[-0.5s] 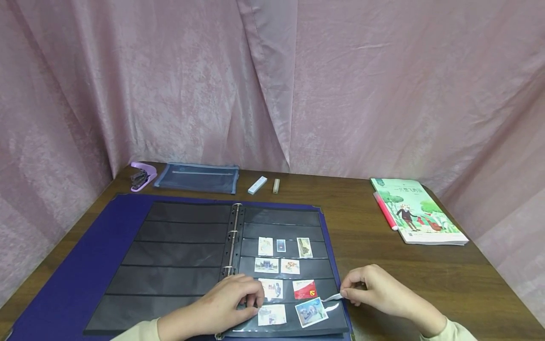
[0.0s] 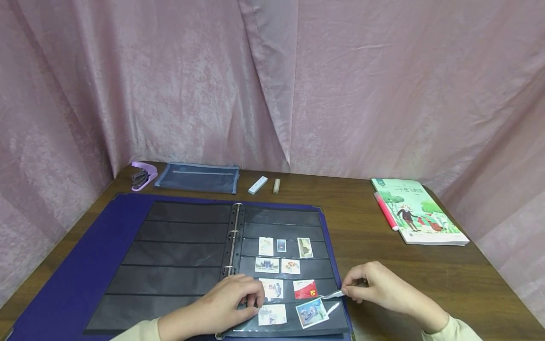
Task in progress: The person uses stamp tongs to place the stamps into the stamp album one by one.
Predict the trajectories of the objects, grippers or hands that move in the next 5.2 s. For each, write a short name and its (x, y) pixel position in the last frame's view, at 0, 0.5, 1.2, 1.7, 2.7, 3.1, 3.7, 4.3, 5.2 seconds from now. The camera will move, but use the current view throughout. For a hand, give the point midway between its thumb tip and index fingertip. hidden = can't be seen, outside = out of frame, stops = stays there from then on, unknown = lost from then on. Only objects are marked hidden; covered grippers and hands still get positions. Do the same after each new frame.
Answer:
metal stamp tongs: (340, 293) (341, 296) (342, 292) (342, 288) (344, 290) (343, 283) (354, 280) (376, 267) (411, 268)
right hand: (341, 292) (342, 294) (341, 290) (342, 286) (345, 287) (344, 281) (350, 278) (368, 259) (400, 256)

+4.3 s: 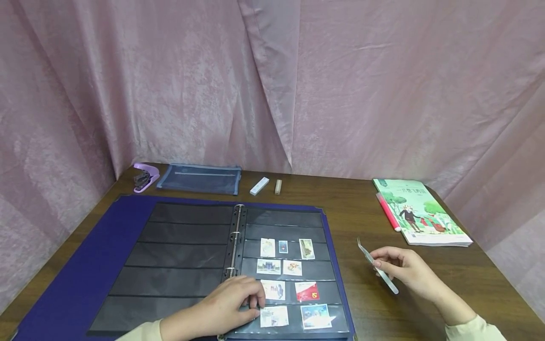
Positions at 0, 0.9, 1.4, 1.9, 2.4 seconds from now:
metal stamp tongs: (378, 268) (414, 269) (421, 272) stops
right hand: (370, 260) (403, 257) (409, 262) (411, 264) (413, 263)

